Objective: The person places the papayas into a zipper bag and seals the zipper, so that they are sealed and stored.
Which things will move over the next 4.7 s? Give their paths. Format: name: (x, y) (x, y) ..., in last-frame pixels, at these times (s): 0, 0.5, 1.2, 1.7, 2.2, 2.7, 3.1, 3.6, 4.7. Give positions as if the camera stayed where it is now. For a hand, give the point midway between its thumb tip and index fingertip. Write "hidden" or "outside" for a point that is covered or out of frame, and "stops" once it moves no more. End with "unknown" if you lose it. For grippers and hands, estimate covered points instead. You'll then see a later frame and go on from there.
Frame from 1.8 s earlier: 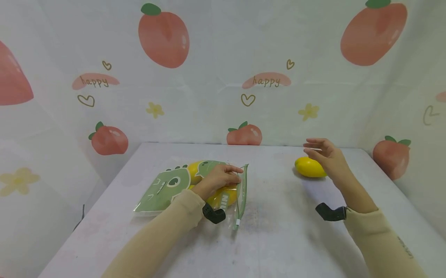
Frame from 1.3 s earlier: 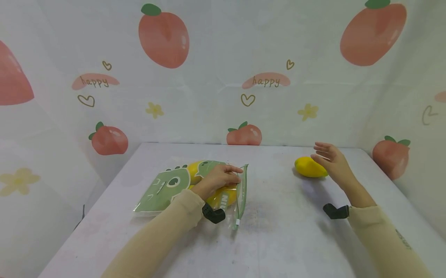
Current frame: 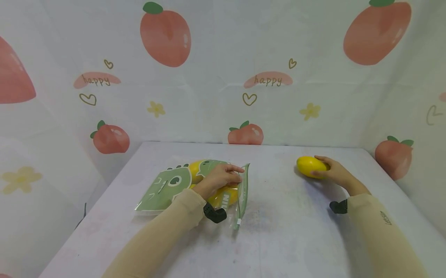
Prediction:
yellow papaya: (312, 167) (309, 165) (292, 160) (278, 171) (266, 188) (258, 192) (252, 193) (247, 194) (236, 191)
right hand: (313, 165) (309, 163) (292, 158) (277, 169) (263, 188) (255, 192) (248, 193) stops

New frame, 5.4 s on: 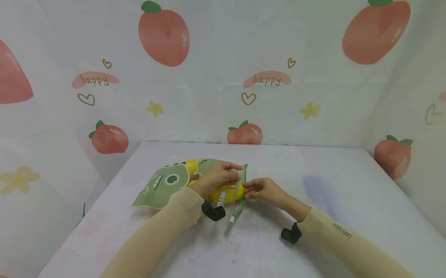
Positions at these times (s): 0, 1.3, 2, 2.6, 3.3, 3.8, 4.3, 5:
left hand: (239, 174) (238, 174) (238, 175) (237, 174) (237, 175) (238, 175) (238, 175) (230, 178)
right hand: (243, 193) (238, 194) (238, 194) (241, 192) (249, 191) (238, 221) (229, 225) (230, 224)

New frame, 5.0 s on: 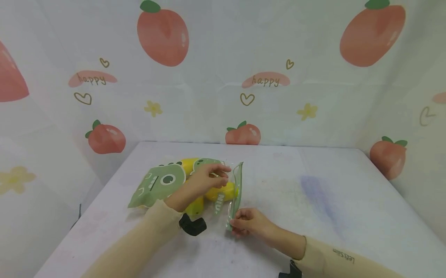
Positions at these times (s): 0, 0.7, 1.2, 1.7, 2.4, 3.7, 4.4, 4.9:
clear zipper bag with green dinosaur print: (189, 188) (189, 190) (189, 190) (189, 189) (189, 189) (197, 192) stops
left hand: (228, 178) (224, 237) (226, 239) (224, 228) (226, 228) (230, 237) (239, 253) (202, 202)
right hand: (228, 225) (229, 225) (228, 225) (229, 226) (232, 211) (247, 169) (247, 165) (247, 172)

